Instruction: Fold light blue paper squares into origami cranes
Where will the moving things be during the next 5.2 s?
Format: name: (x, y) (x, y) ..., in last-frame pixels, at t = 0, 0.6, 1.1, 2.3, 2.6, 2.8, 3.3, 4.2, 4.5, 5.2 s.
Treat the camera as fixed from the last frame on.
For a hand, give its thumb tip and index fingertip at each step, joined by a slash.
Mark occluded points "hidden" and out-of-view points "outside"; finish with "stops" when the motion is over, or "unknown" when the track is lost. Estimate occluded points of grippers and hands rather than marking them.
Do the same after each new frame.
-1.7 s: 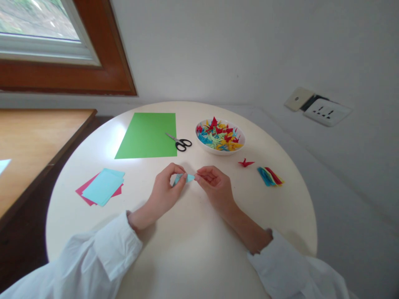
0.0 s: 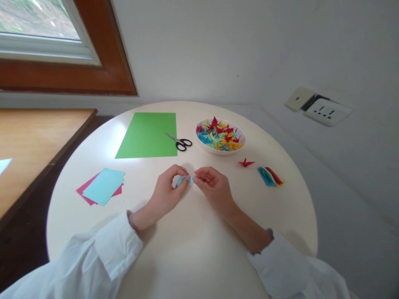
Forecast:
partly folded light blue origami paper: (185, 179) (190, 178) (193, 172) (194, 173) (193, 172) (193, 172) (193, 171) (193, 170) (194, 168) (195, 173)
right hand: (193, 179)/(195, 175) (196, 178)/(195, 174) (199, 175)/(199, 175) (197, 177)/(194, 178) (198, 177)/(192, 177) (197, 177)/(191, 178) (195, 177)/(190, 178) (196, 177)/(189, 177) (194, 178)/(188, 175) (199, 174)/(200, 165)

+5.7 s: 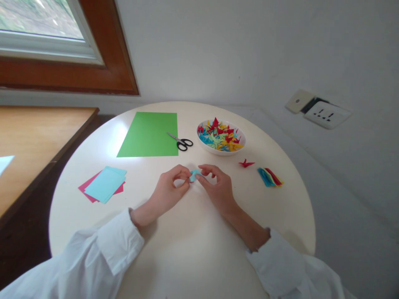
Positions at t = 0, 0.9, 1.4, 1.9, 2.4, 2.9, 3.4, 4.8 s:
left hand: (188, 182)/(191, 178) (190, 179)/(194, 176) (190, 176)/(191, 177) (189, 174)/(189, 177) (191, 177)/(190, 179) (192, 176)/(190, 176) stops
right hand: (197, 175)/(198, 167) (202, 173)/(198, 169) (194, 179)/(196, 174) (196, 175)/(195, 176) (196, 176)/(196, 177) (200, 177)/(198, 180) (201, 176)/(200, 178) (199, 178)/(197, 180)

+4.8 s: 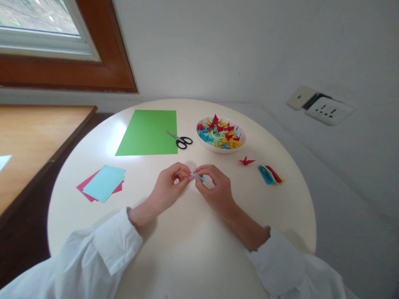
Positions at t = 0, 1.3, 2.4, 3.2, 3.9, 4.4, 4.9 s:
partly folded light blue origami paper: (196, 176) (193, 173) (192, 176) (187, 173) (186, 174) stops

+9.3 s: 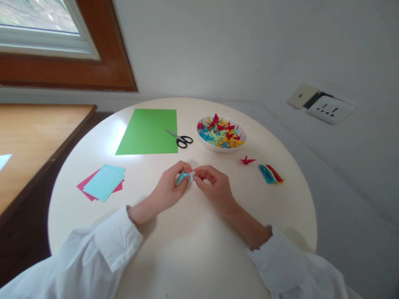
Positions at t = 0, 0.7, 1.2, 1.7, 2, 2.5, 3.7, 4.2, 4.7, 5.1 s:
partly folded light blue origami paper: (186, 176) (188, 176) (187, 175) (186, 175) (186, 174) (193, 170) (195, 169) (193, 170) stops
right hand: (194, 177)/(193, 172) (193, 178)/(194, 172) (194, 178)/(195, 172) (194, 176)/(194, 173) (195, 175)/(194, 172) (202, 170)/(201, 167) (198, 172)/(197, 172) (197, 173)/(197, 175) (196, 177)/(193, 175) (197, 177)/(193, 176)

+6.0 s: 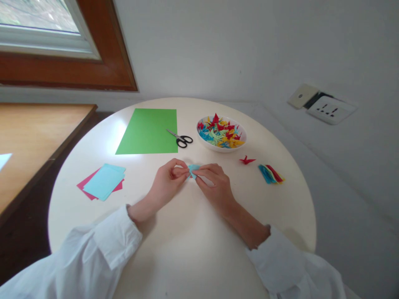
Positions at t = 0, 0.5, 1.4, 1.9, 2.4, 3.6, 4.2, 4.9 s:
left hand: (192, 174)/(187, 170) (191, 174)/(186, 168) (191, 173)/(185, 166) (187, 173)/(189, 168) (190, 172)/(187, 165) (193, 173)/(191, 174) stops
right hand: (198, 175)/(190, 175) (197, 175)/(187, 169) (199, 176)/(186, 168) (199, 171)/(199, 164) (202, 169)/(201, 164) (195, 175)/(200, 174) stops

